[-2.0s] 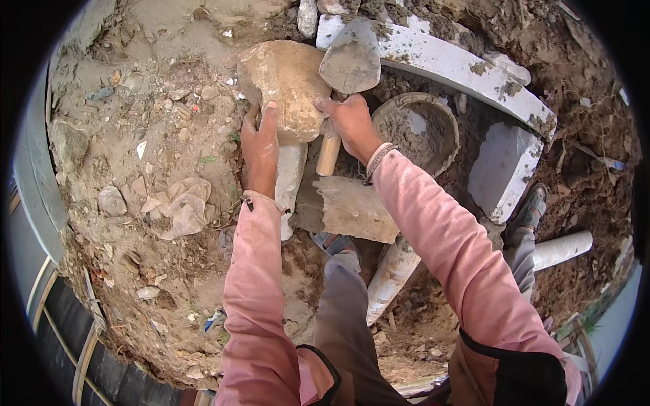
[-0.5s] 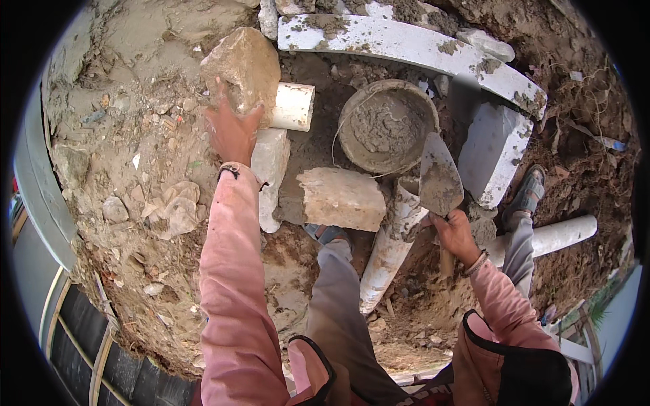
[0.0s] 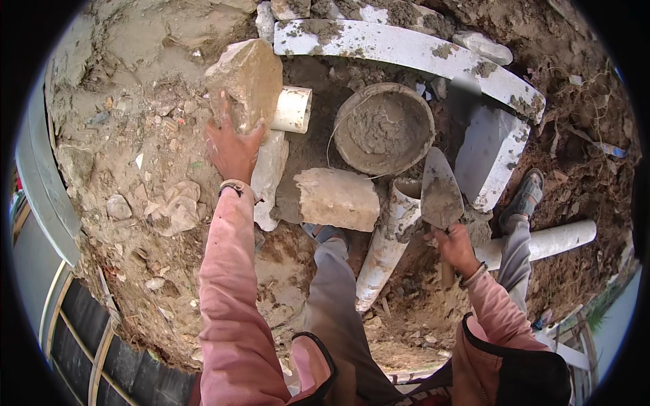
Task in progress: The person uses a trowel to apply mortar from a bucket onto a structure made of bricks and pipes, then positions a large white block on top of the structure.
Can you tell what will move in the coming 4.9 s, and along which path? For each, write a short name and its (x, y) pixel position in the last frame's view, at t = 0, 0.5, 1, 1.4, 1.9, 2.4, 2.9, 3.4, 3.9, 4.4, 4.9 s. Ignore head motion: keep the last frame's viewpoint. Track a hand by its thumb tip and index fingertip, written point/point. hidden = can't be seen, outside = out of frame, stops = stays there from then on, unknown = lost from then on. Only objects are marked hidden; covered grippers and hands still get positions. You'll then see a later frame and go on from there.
wooden-handled trowel: (442, 201) (447, 209) (436, 199) (424, 141) (418, 113) (388, 140) (389, 151) (424, 166) (199, 37) (176, 83) (386, 130)
left hand: (260, 122)/(219, 102) (255, 112)/(222, 77) (265, 112)/(232, 78) (257, 114)/(226, 77) (264, 116)/(235, 75) (255, 110)/(222, 74) (260, 115)/(220, 80) (269, 116)/(228, 107) (261, 114)/(239, 106) (257, 112)/(234, 103) (281, 110)/(230, 101)
right hand: (436, 235)/(430, 228) (445, 243)/(444, 237) (453, 239)/(449, 215) (460, 175)/(457, 159) (446, 146)/(444, 127) (404, 167)/(404, 159) (413, 183)/(408, 166) (456, 216)/(451, 187) (253, 25)/outside (227, 59)/(195, 65) (409, 155)/(406, 137)

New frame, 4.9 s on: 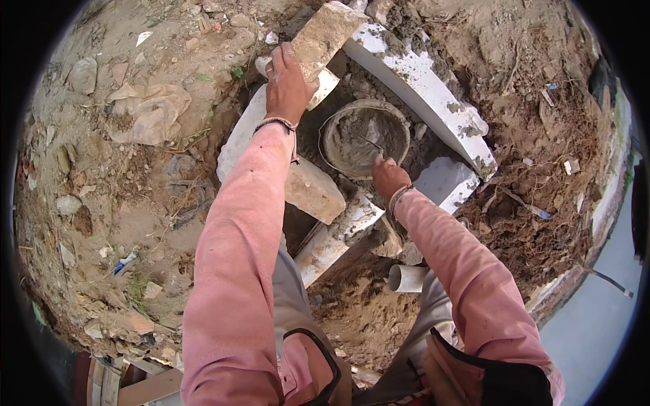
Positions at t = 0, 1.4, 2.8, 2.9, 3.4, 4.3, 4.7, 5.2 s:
large tan stone slab: (325, 37) (311, 40) (318, 40) (318, 39) (314, 40) (301, 34) (314, 35) (308, 35)
wooden-handled trowel: (370, 143) (404, 80) (405, 140) (397, 142) (361, 150) (362, 161) (355, 100) (366, 82)
left hand: (316, 80)/(285, 43) (308, 85)/(279, 48) (306, 81)/(282, 43) (304, 81)/(280, 43) (295, 80)/(270, 43) (284, 78)/(251, 40) (292, 82)/(260, 40) (291, 81)/(266, 39)
right hand: (381, 170)/(382, 155) (458, 138)/(442, 108) (445, 184)/(436, 160) (402, 175)/(403, 159) (368, 173)/(372, 162) (368, 207)/(365, 185) (322, 128)/(346, 123) (369, 117)/(376, 107)

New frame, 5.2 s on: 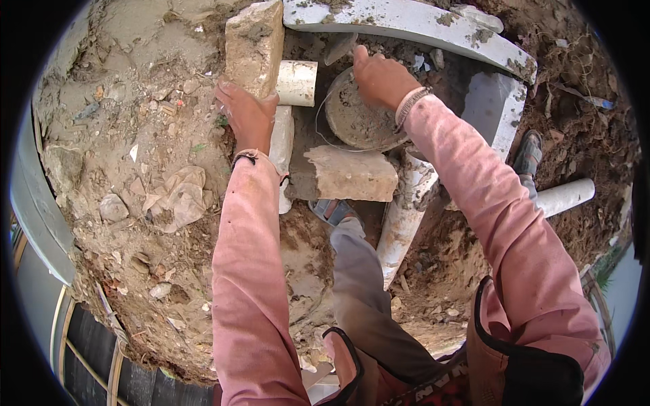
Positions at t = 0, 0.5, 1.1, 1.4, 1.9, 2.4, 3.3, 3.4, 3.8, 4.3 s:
wooden-handled trowel: (342, 48) (321, 41) (307, 39) (292, 42) (300, 60) (398, 95) (379, 112) (390, 89) (375, 91) (369, 99)
left hand: (273, 94)/(223, 81) (279, 92)/(228, 74) (275, 92)/(224, 76) (275, 94)/(225, 76) (275, 91)/(225, 76) (274, 87)/(237, 82) (279, 91)/(235, 93) (277, 88)/(234, 92) (252, 76)/(222, 84) (236, 78)/(215, 88)
right hand: (369, 80)/(370, 65) (357, 47)/(352, 41) (337, 44)/(335, 39) (329, 49)/(326, 43) (351, 74)/(346, 60) (421, 128)/(424, 116) (399, 140)/(403, 128) (394, 124)/(401, 117) (396, 131)/(400, 122) (400, 126)/(401, 119)

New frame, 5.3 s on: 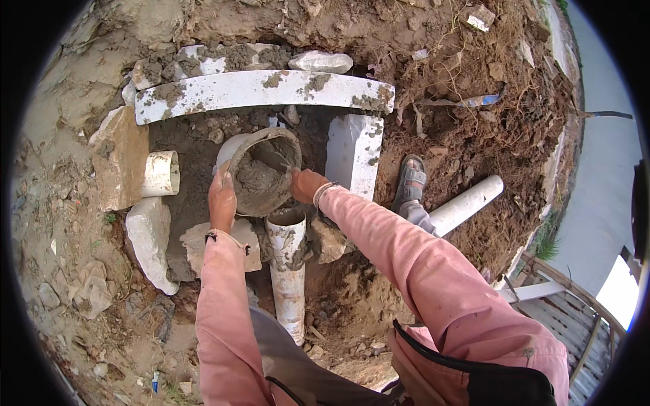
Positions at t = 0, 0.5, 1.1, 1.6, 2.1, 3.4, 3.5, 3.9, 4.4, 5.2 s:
wooden-handled trowel: (274, 158) (270, 180) (326, 158) (397, 224) (364, 224) (292, 314) (280, 311) (281, 312) (274, 310) (275, 310)
mortar bucket: (260, 171) (262, 174) (310, 166) (357, 224) (341, 250) (251, 316) stops
small grey stone: hidden hidden (555, 66) (555, 66) (530, 58) (96, 151) (106, 141) (113, 139) (110, 145) (104, 155)
left hand: (228, 175)/(227, 166) (238, 183)/(235, 170) (280, 203)/(261, 174) (305, 273)/(292, 246) (332, 313)/(308, 296) (296, 361)/(282, 347) (292, 361)/(278, 348) (294, 361)/(279, 347) (289, 360)/(274, 345) (290, 360)/(273, 346)
right hand: (293, 183)/(297, 174) (297, 201)/(297, 194) (357, 180)/(356, 170) (476, 156)/(470, 154) (537, 60)/(546, 63) (88, 152)/(84, 150) (95, 145)/(95, 143) (104, 131)/(100, 138) (112, 138)/(101, 133) (107, 140)/(99, 139)

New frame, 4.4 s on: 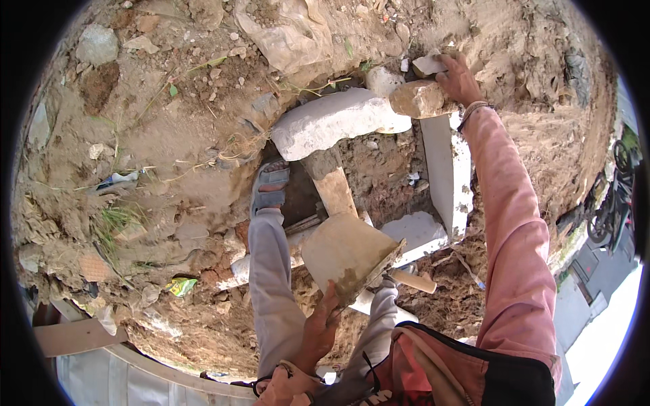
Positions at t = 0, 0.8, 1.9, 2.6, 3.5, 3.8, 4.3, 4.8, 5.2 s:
wooden-handled trowel: (410, 280) (412, 281) (410, 286) (417, 254) (381, 257) (380, 248) (346, 223) (408, 119) (416, 207)
mortar bucket: (350, 258) (353, 259) (352, 264) (408, 254) (408, 258) (351, 234) (256, 227) (282, 240) (373, 226)
left hand: (337, 315)/(339, 295) (340, 316)/(342, 297) (339, 317)/(341, 298) (378, 284)/(374, 257) (368, 282)/(369, 252) (286, 281)/(283, 257) (210, 290)/(202, 263) (235, 295)/(229, 271) (321, 270)/(319, 243)
right hand: (439, 73)/(439, 55) (442, 71)/(440, 59) (453, 73)/(448, 56) (428, 280)/(432, 273) (395, 287)/(396, 274) (393, 292)/(393, 273) (366, 278)/(360, 253) (419, 145)/(397, 139) (430, 253)/(433, 237)

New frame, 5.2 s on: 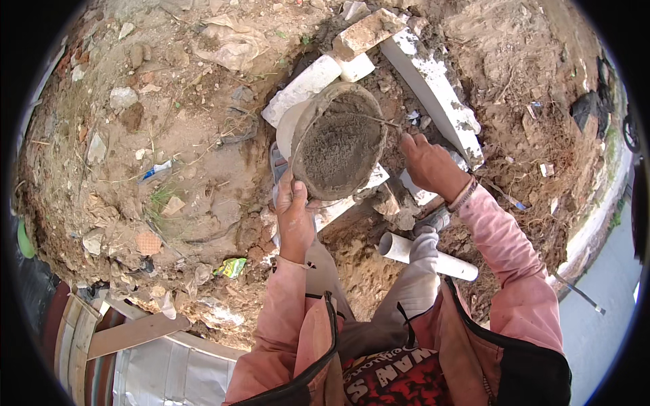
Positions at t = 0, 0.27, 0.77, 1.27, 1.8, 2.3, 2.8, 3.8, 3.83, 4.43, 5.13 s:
wooden-handled trowel: (378, 120) (387, 147) (407, 169) (378, 176) (360, 24) outside (350, 6) (393, 164) (397, 158) (509, 211) (505, 289)
mortar bucket: (333, 140) (370, 135) (408, 153) (376, 148) (305, 176) (323, 173) (325, 169) (395, 142) (402, 146) (492, 240) (548, 324)
left hand: (300, 183)/(296, 165) (334, 161)/(331, 143) (377, 182)/(378, 158) (321, 179)/(322, 157) (268, 218)/(264, 202) (282, 218)/(281, 204) (290, 212)/(287, 198) (357, 168)/(357, 151) (359, 170)/(359, 153) (452, 270)/(455, 235) (483, 376)/(509, 346)
right hand: (411, 157)/(408, 141) (415, 172)/(419, 167) (432, 196)/(426, 184) (406, 216)/(400, 209) (385, 39)/(360, 39) (429, 20)/(433, 19) (395, 9)/(386, 8) (425, 186)/(425, 175) (430, 186)/(428, 172) (506, 251)/(512, 234) (492, 323)/(501, 302)

